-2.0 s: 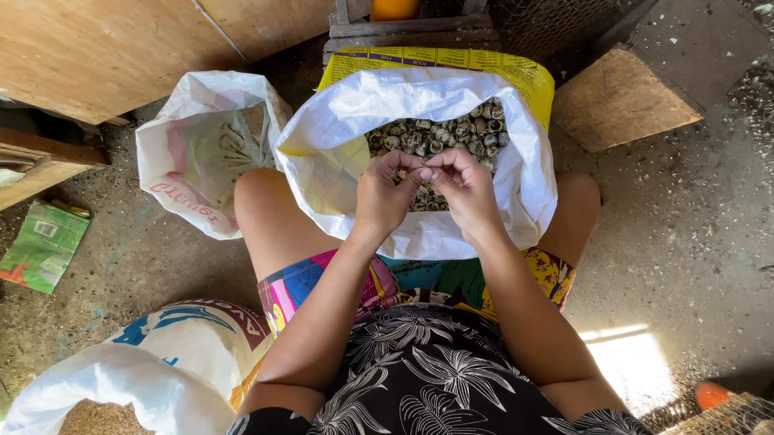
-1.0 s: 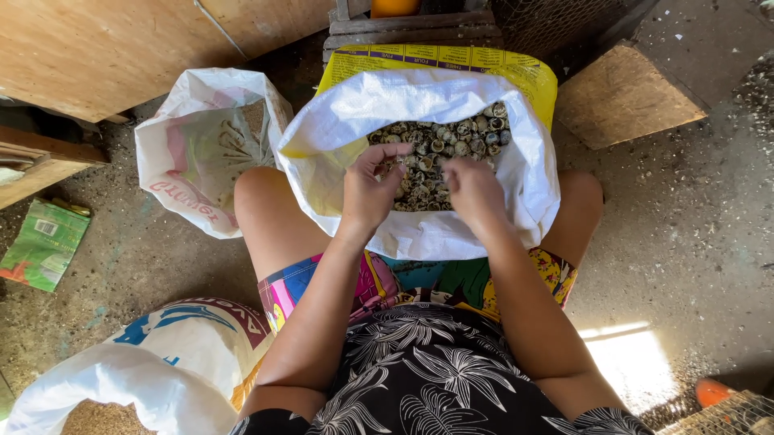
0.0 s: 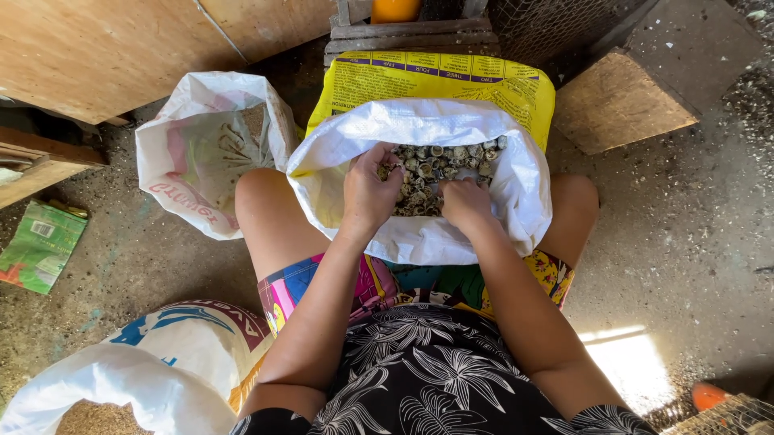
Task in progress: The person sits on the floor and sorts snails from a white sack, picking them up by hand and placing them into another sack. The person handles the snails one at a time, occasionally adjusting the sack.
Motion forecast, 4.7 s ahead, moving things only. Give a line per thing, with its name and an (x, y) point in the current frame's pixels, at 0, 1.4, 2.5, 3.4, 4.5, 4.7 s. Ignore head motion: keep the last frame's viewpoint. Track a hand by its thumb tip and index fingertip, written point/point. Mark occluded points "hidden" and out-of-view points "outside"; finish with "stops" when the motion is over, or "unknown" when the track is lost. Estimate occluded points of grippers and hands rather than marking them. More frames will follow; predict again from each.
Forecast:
white and yellow woven sack of shells: (423, 160) (418, 144) (414, 153) stops
small pale speckled shell: hidden (454, 89) (415, 175) (413, 188) (420, 178) (413, 175)
left hand: (400, 167)/(396, 147) (411, 103)/(420, 78) (426, 186)/(410, 163) (425, 197)/(416, 183) (424, 183)/(416, 179) (418, 182)/(408, 179)
right hand: (442, 204)/(444, 200) (451, 100)/(457, 87) (425, 184)/(422, 168) (416, 197)/(419, 187) (430, 180)/(431, 173) (423, 182)/(428, 170)

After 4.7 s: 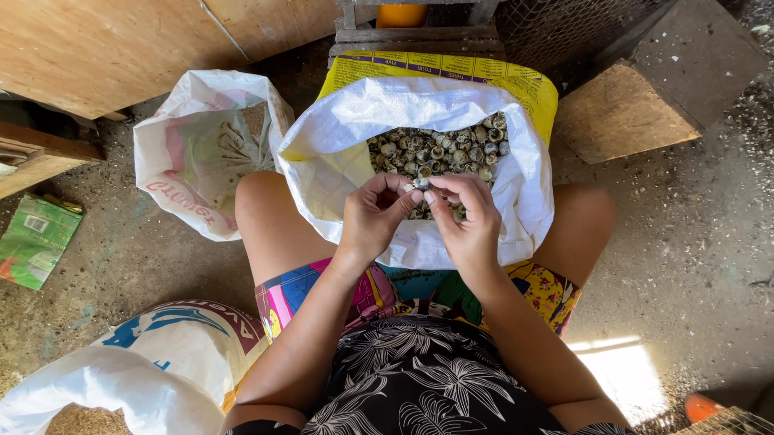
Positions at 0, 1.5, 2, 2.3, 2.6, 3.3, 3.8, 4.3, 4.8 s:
small pale speckled shell: (418, 185) (412, 191) (423, 196) (443, 180) (443, 182) (440, 188) (435, 193) stops
left hand: (423, 192)/(413, 188) (412, 187)/(409, 187) (419, 200)/(422, 196) (413, 189)/(415, 173) (421, 193)/(420, 180) (435, 185)/(437, 180) (430, 192)/(436, 198) (430, 191)/(431, 192) (429, 189)/(425, 193)
right hand: (429, 193)/(434, 181) (411, 210)/(415, 178) (424, 201)/(421, 186) (452, 180)/(450, 177) (455, 179)/(452, 178) (446, 189)/(447, 180) (447, 189)/(445, 187) (440, 189)/(437, 189) (437, 189)/(438, 188)

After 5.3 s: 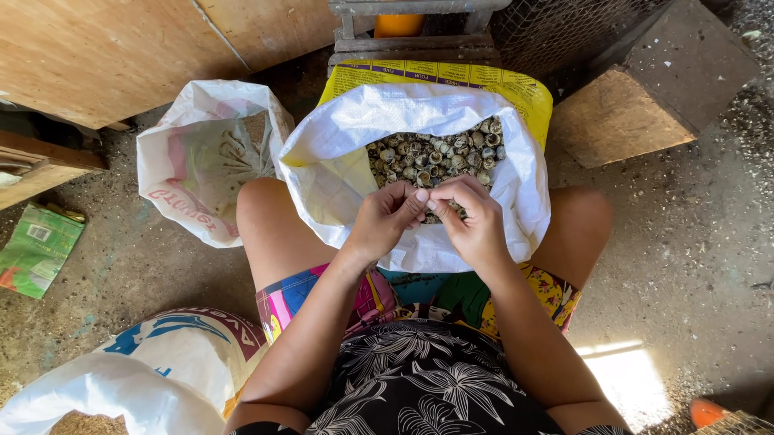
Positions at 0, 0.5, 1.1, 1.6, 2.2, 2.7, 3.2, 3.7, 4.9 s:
small dark speckled shell: hidden hidden hidden hidden hidden (441, 194) (433, 175) (416, 175) (418, 177)
left hand: (426, 190)/(427, 206) (434, 184)/(434, 199) (409, 179)/(412, 187) (408, 192)/(410, 189) (400, 195)/(404, 185) (403, 190)/(403, 190) (420, 192)/(416, 173) (418, 185)/(409, 165) (424, 175)/(423, 167)
right hand: (430, 197)/(429, 197) (440, 191)/(438, 187) (455, 180)/(448, 177) (453, 220)/(454, 221) (457, 212)/(451, 203) (432, 205)/(438, 191) (441, 171)/(439, 162) (431, 178)/(433, 169) (417, 194)/(425, 177)

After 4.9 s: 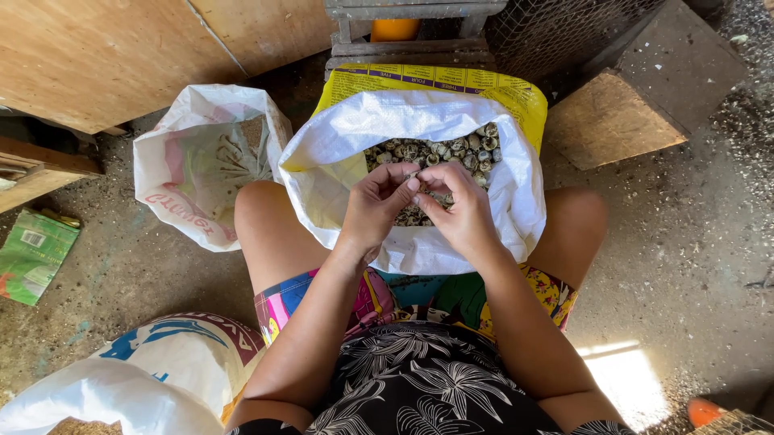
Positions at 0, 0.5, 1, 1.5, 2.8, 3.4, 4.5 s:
small dark speckled shell: (415, 179) (409, 179) (413, 188) (416, 185) (436, 179) (426, 173) (430, 176)
right hand: (414, 195)/(423, 179) (418, 195)/(420, 178) (417, 199)/(421, 183) (417, 195)/(419, 176) (439, 177)/(434, 176) (436, 170)/(438, 164) (427, 180)/(429, 177)

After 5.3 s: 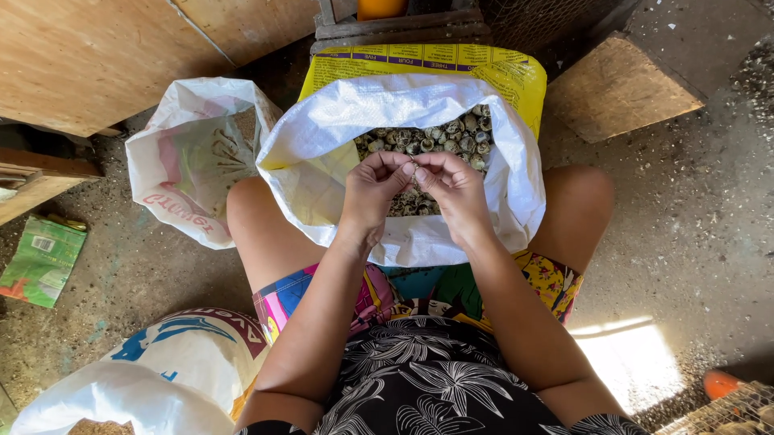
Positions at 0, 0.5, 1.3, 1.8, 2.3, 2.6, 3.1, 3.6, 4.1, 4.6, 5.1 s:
small speckled shell: hidden hidden hidden hidden hidden hidden (417, 188) (405, 181) (407, 182) (404, 180) (399, 178)
left hand: (412, 164)/(410, 162) (416, 168)/(416, 164) (422, 158)/(422, 164) (402, 162)/(405, 158) (404, 160)/(408, 162) (396, 163)/(400, 158) (395, 167)/(391, 151) (403, 180)/(404, 169) (407, 180)/(408, 175) (404, 181)/(404, 171) (393, 173)/(393, 167)
right hand: (412, 171)/(413, 160) (418, 168)/(419, 165) (421, 169)/(426, 170) (432, 164)/(432, 165) (439, 177)/(435, 166) (442, 199)/(441, 193) (425, 193)/(428, 178) (405, 187)/(408, 169) (409, 184)/(409, 172) (404, 186)/(402, 172) (411, 181)/(404, 175)

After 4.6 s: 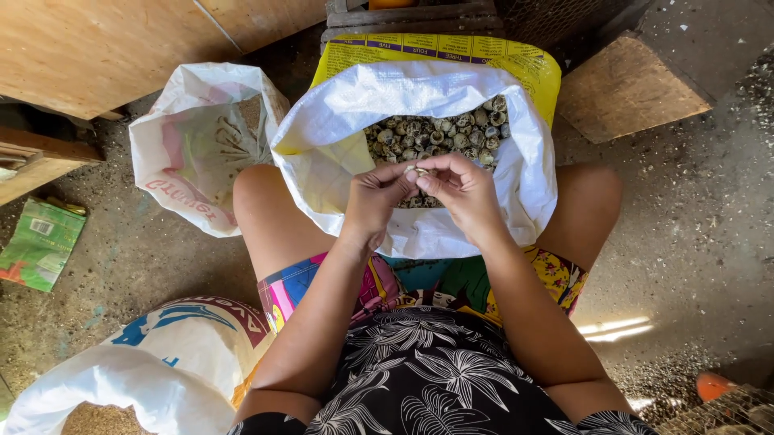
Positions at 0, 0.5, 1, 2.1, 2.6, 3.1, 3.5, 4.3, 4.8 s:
small speckled shell: (416, 170) (412, 169) (415, 171) (422, 172) (420, 174) (429, 164) (428, 167) (432, 160) (445, 158)
right hand: (417, 177)/(416, 162) (425, 172)/(418, 165) (423, 175)/(425, 152) (430, 167)/(427, 167) (426, 171)/(422, 162) (428, 172)/(429, 154) (430, 169)/(429, 157) (441, 159)/(436, 146) (455, 151)/(451, 153)

